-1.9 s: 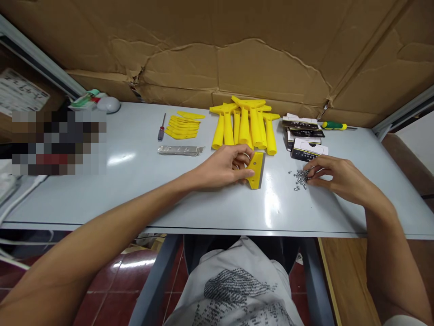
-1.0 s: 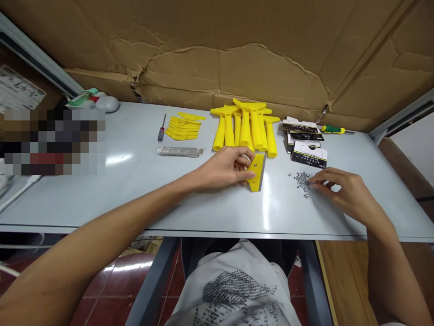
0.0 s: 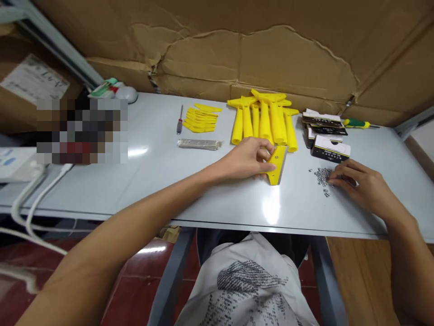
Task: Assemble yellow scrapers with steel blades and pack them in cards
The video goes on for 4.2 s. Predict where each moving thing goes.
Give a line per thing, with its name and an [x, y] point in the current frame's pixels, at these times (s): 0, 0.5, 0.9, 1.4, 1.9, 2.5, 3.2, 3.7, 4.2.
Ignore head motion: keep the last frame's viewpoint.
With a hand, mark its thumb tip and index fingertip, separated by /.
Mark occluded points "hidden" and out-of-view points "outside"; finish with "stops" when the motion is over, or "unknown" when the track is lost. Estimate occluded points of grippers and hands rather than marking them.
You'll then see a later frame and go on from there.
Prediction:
yellow scraper with steel blade: [274, 165] [278, 168] [273, 169] [277, 168] [279, 163] [277, 164] [277, 169] [264, 173] [260, 175]
small metal screw: [328, 179] [334, 161] [279, 153] [278, 162] [281, 156] [279, 161] hidden hidden hidden
left hand: [275, 170]/[273, 159] [279, 172]/[274, 160] [279, 173]/[276, 162] [282, 170]/[280, 162] [283, 167]/[276, 158] [280, 169]/[276, 161] [284, 167]/[277, 167] [279, 183]/[271, 181] [274, 187]/[267, 182]
right hand: [330, 180]/[330, 182] [342, 165]/[339, 166] [280, 151]/[281, 153] [278, 159]/[280, 158] [285, 157]/[283, 157] [278, 164]/[281, 154] [317, 151]/[313, 143] [350, 134]/[349, 123] unknown

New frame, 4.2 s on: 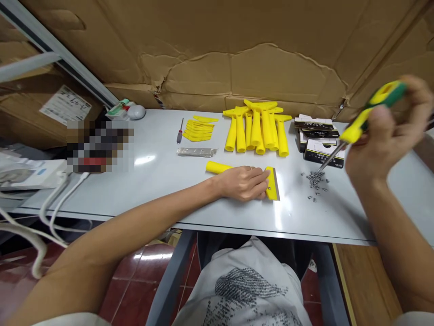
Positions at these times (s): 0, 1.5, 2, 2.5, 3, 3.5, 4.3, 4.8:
green and yellow screwdriver: hidden [295, 153] [293, 156] [276, 146] [285, 149] [283, 148] [290, 151] [328, 125]

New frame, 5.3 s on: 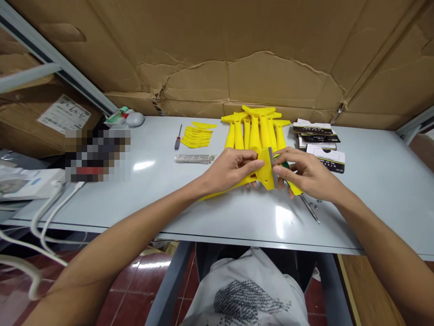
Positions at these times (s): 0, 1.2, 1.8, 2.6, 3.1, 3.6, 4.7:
yellow scraper with steel blade: [256, 174] [256, 169] [258, 184] [250, 177] stops
green and yellow screwdriver: [296, 189] [298, 194] [308, 147] [316, 141] [308, 145] [302, 150] [290, 156]
left hand: [268, 163]/[255, 175] [273, 173]/[259, 175] [269, 185]/[266, 177] [261, 182]/[259, 181] [259, 179]/[265, 179] [262, 181]/[267, 178] [262, 182]/[267, 178]
right hand: [271, 174]/[273, 175] [263, 185]/[278, 190] [309, 139]/[324, 105] [321, 131]/[336, 111] [300, 144]/[318, 119] [291, 147]/[310, 126] [291, 161]/[302, 130]

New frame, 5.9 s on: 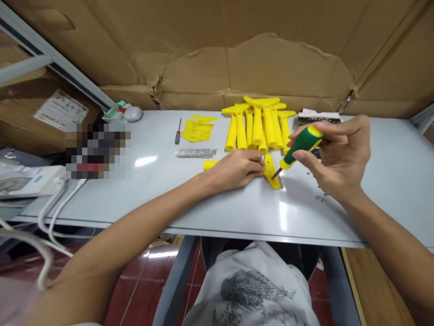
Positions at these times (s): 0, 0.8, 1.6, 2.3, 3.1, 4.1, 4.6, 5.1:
green and yellow screwdriver: [296, 151] hidden [295, 147] [297, 144] [295, 144] [297, 143] [289, 143] [289, 144]

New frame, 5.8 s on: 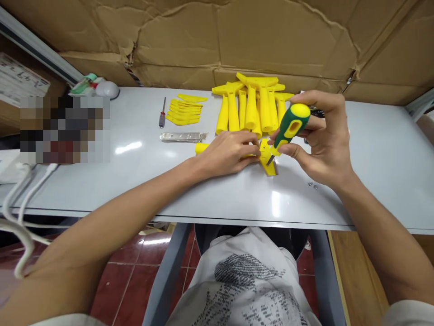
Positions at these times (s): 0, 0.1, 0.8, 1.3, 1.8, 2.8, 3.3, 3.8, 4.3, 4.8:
yellow scraper with steel blade: [248, 155] [249, 155] [248, 155] [248, 154] [249, 155] [248, 155] [251, 157] [257, 146] [257, 147] [251, 155]
green and yellow screwdriver: [287, 131] [292, 127] [289, 127] [295, 124] [297, 121] [289, 127] [320, 107] [304, 143] [293, 143] [313, 128]
right hand: [277, 157]/[293, 104] [286, 149]/[297, 94] [272, 153]/[292, 95] [297, 119]/[311, 70] [288, 130]/[305, 78] [284, 140]/[289, 97] [309, 131]/[331, 69] [288, 135]/[282, 144] [276, 144]/[282, 153] [307, 126]/[302, 126]

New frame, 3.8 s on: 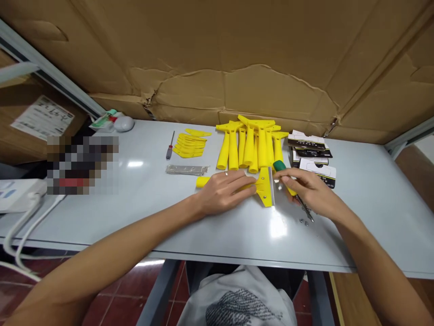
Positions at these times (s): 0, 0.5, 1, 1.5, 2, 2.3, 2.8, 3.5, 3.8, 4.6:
yellow scraper with steel blade: [252, 186] [252, 187] [247, 193] [245, 192] [246, 196] [246, 196] [251, 192] [249, 193] [249, 193] [254, 191]
green and yellow screwdriver: [292, 188] [282, 189] [301, 172] [293, 174] [290, 180] stops
small metal screw: hidden hidden hidden hidden hidden [297, 193] [273, 186] [269, 186] hidden hidden
left hand: [251, 191]/[255, 191] [249, 197]/[256, 197] [252, 194]/[254, 194] [253, 194]/[247, 196] [257, 200]/[249, 198] [257, 200]/[252, 197] [257, 193]/[258, 193] [258, 204]/[260, 198] [258, 204]/[260, 200] [259, 199]/[267, 194]
right hand: [279, 178]/[274, 183] [269, 186]/[275, 192] [297, 166]/[293, 164] [291, 169]/[291, 155] [300, 175]/[298, 176] [300, 193]/[298, 194] [273, 188]/[276, 189] [268, 186]/[273, 183] [267, 193]/[278, 173] [267, 194]/[275, 178]

